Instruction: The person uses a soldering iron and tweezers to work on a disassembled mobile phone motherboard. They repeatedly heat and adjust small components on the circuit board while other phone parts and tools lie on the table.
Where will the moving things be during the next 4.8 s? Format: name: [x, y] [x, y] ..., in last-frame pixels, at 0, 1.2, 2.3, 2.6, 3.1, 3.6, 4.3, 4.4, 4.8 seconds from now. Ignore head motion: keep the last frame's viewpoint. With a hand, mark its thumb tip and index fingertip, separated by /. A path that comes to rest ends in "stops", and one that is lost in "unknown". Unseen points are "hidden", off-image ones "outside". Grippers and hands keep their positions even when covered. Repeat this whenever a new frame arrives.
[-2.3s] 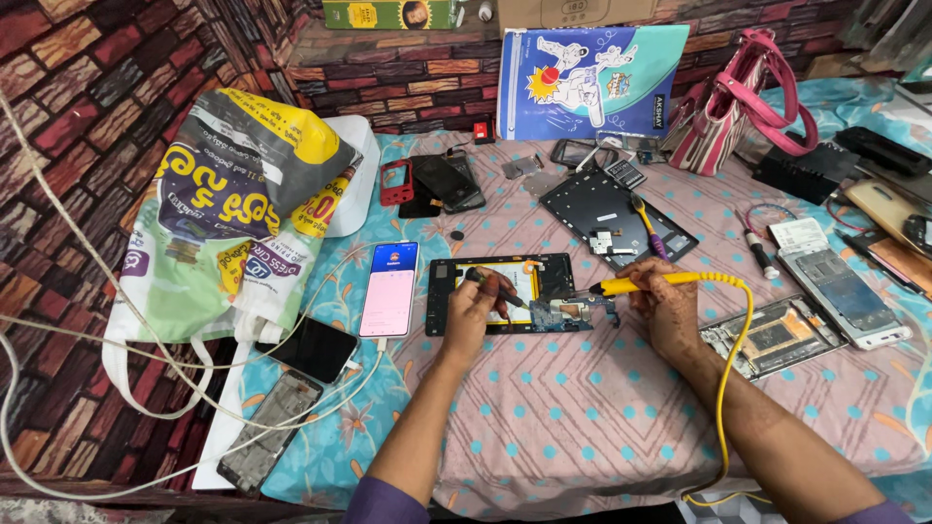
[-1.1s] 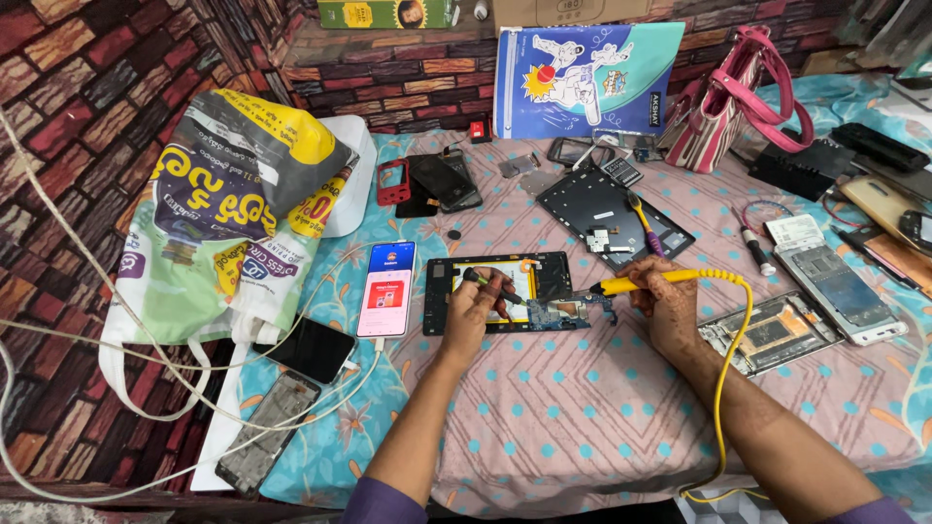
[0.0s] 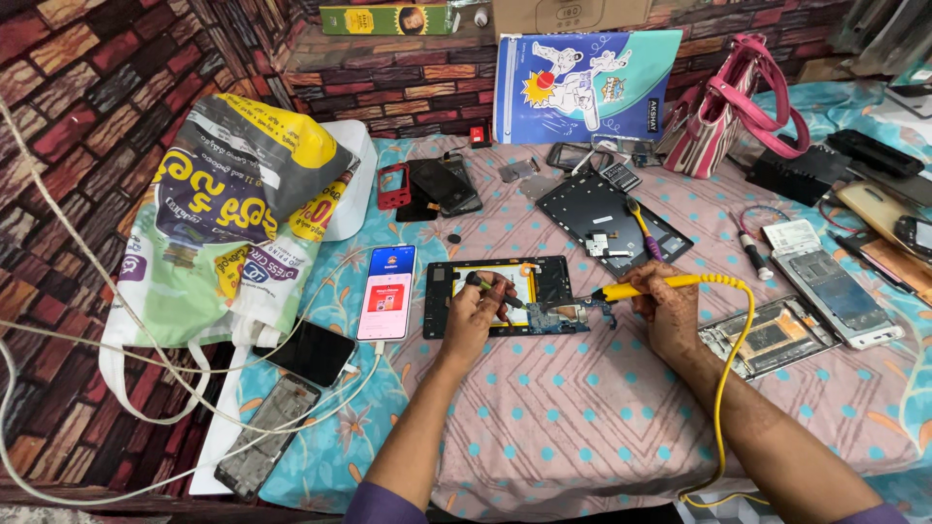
yellow soldering iron: [623, 290] [626, 287] [620, 299] [618, 300] [618, 300] [619, 301] [622, 296] [623, 291] [622, 269]
dark and green tweezers: [499, 293] [489, 288] [500, 292] [499, 293] [499, 292] [500, 293] [493, 291] [486, 288] [460, 285]
left hand: [500, 285]/[507, 289] [487, 276]/[490, 277] [498, 282]/[499, 283] [498, 282]/[499, 284] [498, 282]/[501, 284] [499, 281]/[502, 284] [486, 277]/[488, 276] [478, 275]/[480, 273] [455, 270]/[456, 270]
right hand: [653, 277]/[638, 282] [656, 274]/[640, 277] [637, 288]/[623, 291] [641, 287]/[622, 291] [641, 288]/[623, 291] [648, 286]/[630, 292] [659, 281]/[634, 286] [663, 279]/[639, 279] [640, 270]/[630, 264]

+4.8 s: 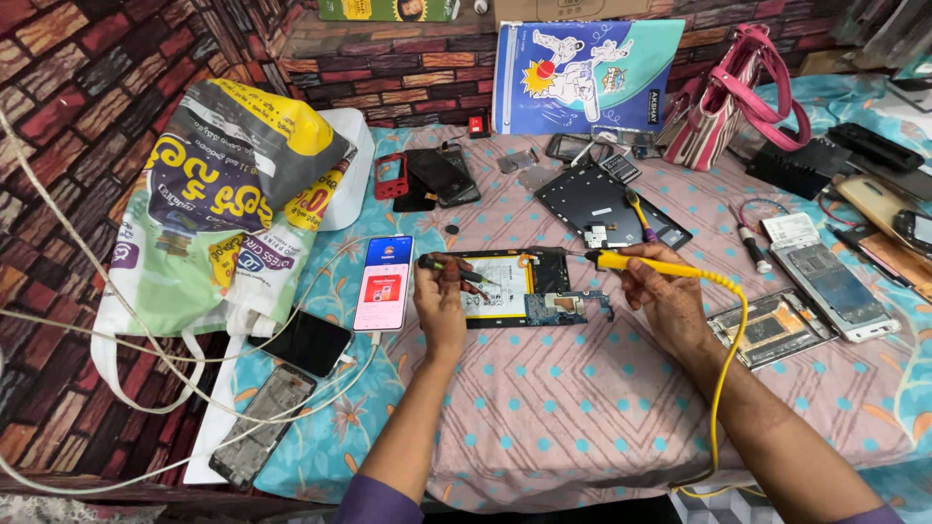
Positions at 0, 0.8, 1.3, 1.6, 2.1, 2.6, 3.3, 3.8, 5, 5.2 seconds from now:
yellow soldering iron: [620, 262] [613, 293] stops
dark and green tweezers: [457, 278] [499, 283] stops
left hand: [453, 262]/[454, 263] [500, 278]/[497, 272] stops
right hand: [639, 263]/[628, 257] [634, 281]/[622, 283] [632, 283]/[619, 286] [631, 284]/[618, 285] [628, 283]/[616, 286] [634, 280]/[622, 284] [638, 281]/[623, 283] [642, 279]/[627, 283] [657, 280]/[630, 281] [645, 278]/[624, 280]

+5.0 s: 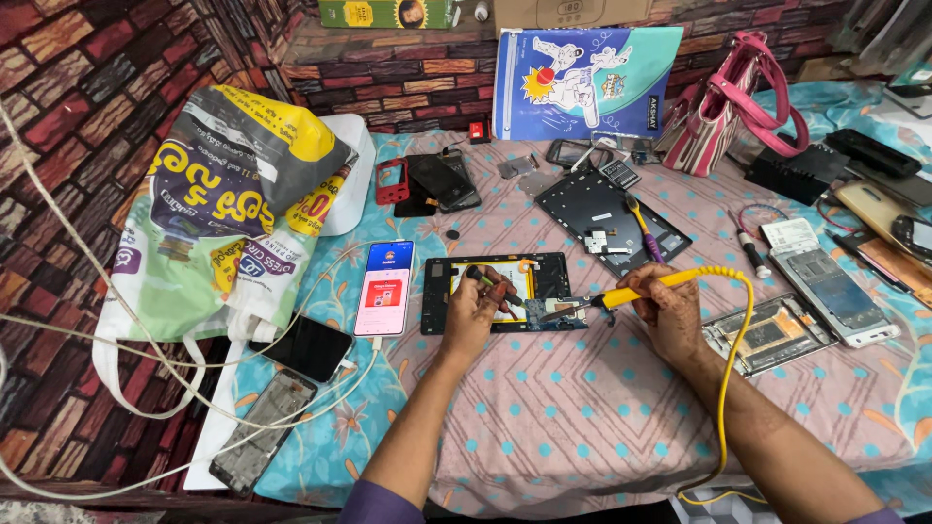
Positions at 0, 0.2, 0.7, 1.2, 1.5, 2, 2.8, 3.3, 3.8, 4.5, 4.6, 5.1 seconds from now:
right hand: [660, 286]/[632, 286] [647, 283]/[626, 286] [635, 282]/[621, 287] [628, 285]/[616, 289] [629, 286]/[617, 289] [636, 285]/[621, 288] [641, 282]/[625, 287] stops

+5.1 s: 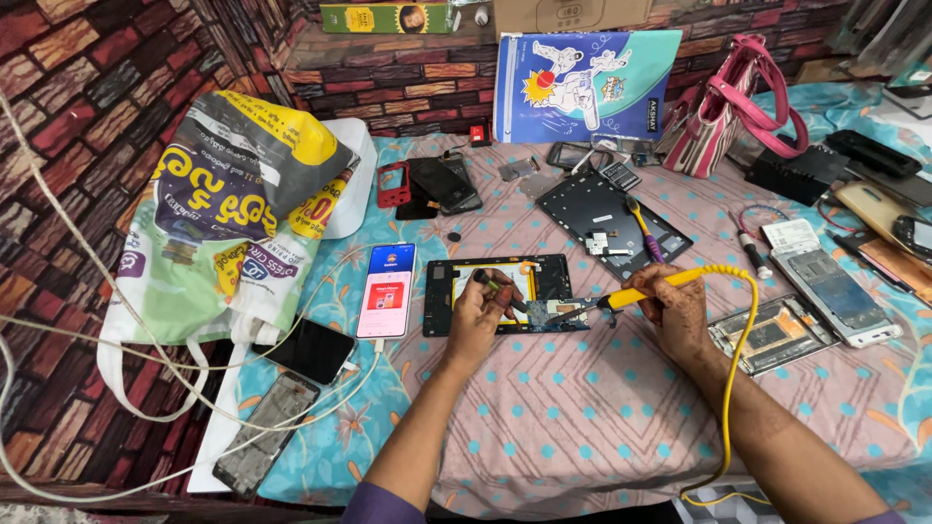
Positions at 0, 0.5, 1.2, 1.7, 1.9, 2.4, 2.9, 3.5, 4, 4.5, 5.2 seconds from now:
left hand: [509, 288]/[509, 283] [514, 289]/[514, 284] [514, 289]/[515, 284] [507, 286]/[507, 280] [508, 286]/[508, 280] [508, 286]/[508, 281] [509, 286]/[507, 281] [500, 283]/[500, 280] [502, 285]/[502, 281] [504, 286]/[502, 283] [491, 277]/[489, 278]
right hand: [648, 284]/[634, 284] [650, 283]/[637, 283] [653, 278]/[639, 279] [655, 277]/[635, 281] [650, 278]/[635, 280] [644, 276]/[630, 277] [639, 274]/[629, 277] [636, 275]/[626, 279] [636, 275]/[623, 280] [630, 278]/[616, 282] [644, 273]/[634, 276]

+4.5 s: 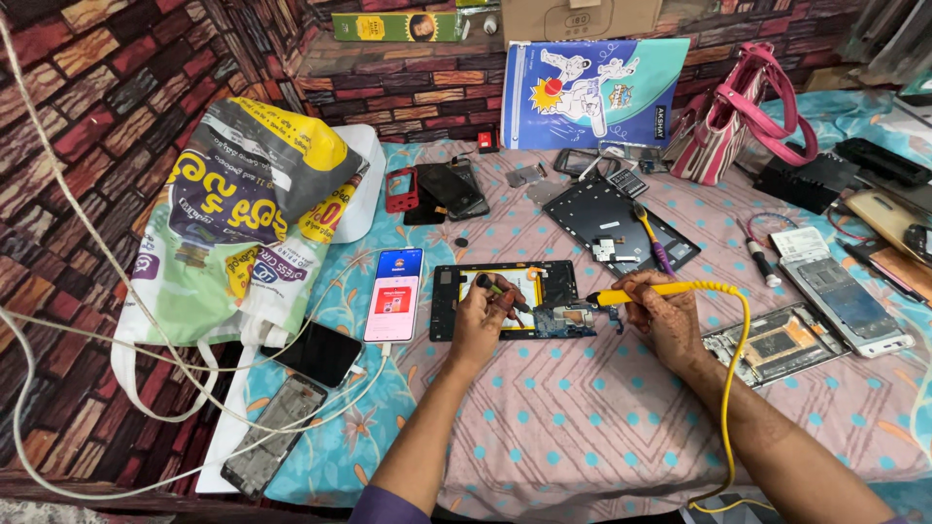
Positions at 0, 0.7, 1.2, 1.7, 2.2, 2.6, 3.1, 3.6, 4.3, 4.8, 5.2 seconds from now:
left hand: [510, 292]/[509, 289] [497, 283]/[496, 283] [503, 286]/[476, 257] [514, 292]/[491, 258] [519, 297]/[499, 259] [531, 306]/[505, 252] stops
right hand: [636, 285]/[623, 289] [651, 281]/[641, 284] [651, 280]/[643, 284] [650, 280]/[637, 282] [652, 279]/[638, 282] [654, 280]/[641, 283] [653, 281]/[645, 282] [648, 281]/[639, 284] [648, 290]/[632, 292] stops

